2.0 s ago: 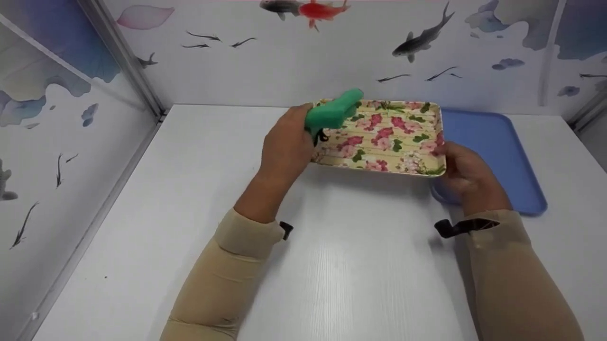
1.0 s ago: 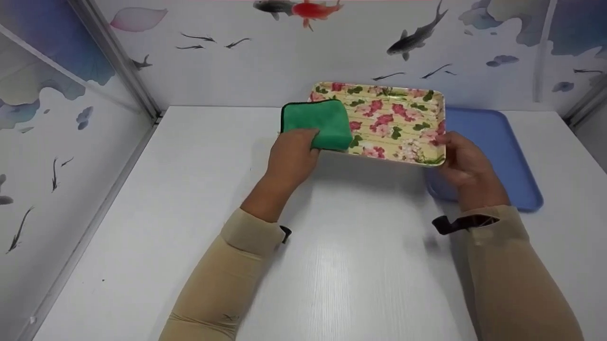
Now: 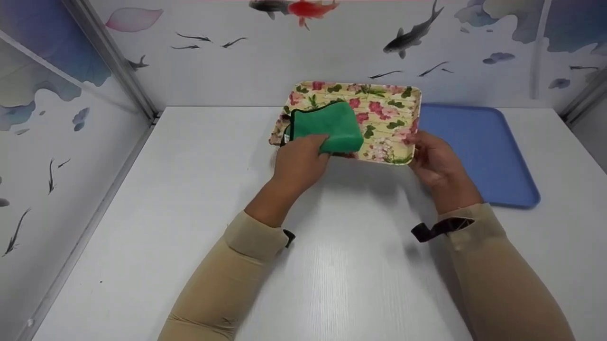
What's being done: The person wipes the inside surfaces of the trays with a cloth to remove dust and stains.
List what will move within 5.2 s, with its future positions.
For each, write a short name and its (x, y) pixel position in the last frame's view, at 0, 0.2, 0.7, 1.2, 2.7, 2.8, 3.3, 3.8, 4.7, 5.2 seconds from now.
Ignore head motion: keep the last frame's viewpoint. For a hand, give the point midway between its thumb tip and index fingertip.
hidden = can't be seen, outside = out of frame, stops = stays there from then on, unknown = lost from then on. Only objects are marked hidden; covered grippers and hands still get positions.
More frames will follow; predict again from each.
floral patterned tray: (350, 122) (345, 122) (333, 123) (332, 121) (329, 132) (328, 132) (324, 133) (320, 135) stops
green cloth with black trim: (325, 128) (331, 130) (353, 141) (359, 143) (293, 121) (288, 119) (280, 114) (293, 114) (342, 121) (362, 119)
left hand: (333, 145) (339, 147) (361, 159) (372, 166) (306, 143) (301, 140) (292, 131) (305, 132) (348, 139) (369, 140)
right hand: (408, 133) (403, 133) (396, 137) (395, 138) (391, 138) (390, 138) (385, 138) (381, 140) (378, 145) (377, 146)

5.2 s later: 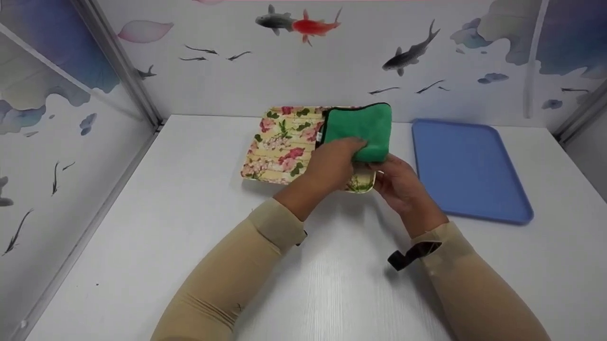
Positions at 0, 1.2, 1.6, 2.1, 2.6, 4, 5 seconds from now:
floral patterned tray: (312, 149) (310, 153) (311, 155) (312, 153) (313, 151) (317, 146) (323, 144)
green cloth with black trim: (358, 132) (281, 120) (267, 123) (284, 118) (311, 115) (331, 131) (281, 126)
left hand: (364, 153) (293, 141) (279, 138) (295, 138) (322, 135) (334, 157) (291, 146)

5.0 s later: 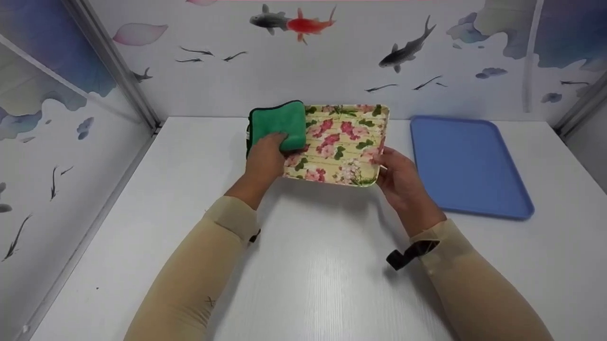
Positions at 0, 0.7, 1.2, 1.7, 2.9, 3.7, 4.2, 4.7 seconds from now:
floral patterned tray: (321, 143) (326, 141) (327, 139) (326, 138) (328, 145) (337, 143) stops
green cloth with black trim: (278, 126) (312, 133) (338, 145) (342, 152) (268, 154) (259, 148) (255, 137) (255, 137)
left hand: (289, 146) (319, 152) (343, 164) (343, 172) (278, 174) (256, 160) (243, 141) unknown
right hand: (375, 150) (378, 150) (381, 149) (382, 149) (382, 149) (393, 147) stops

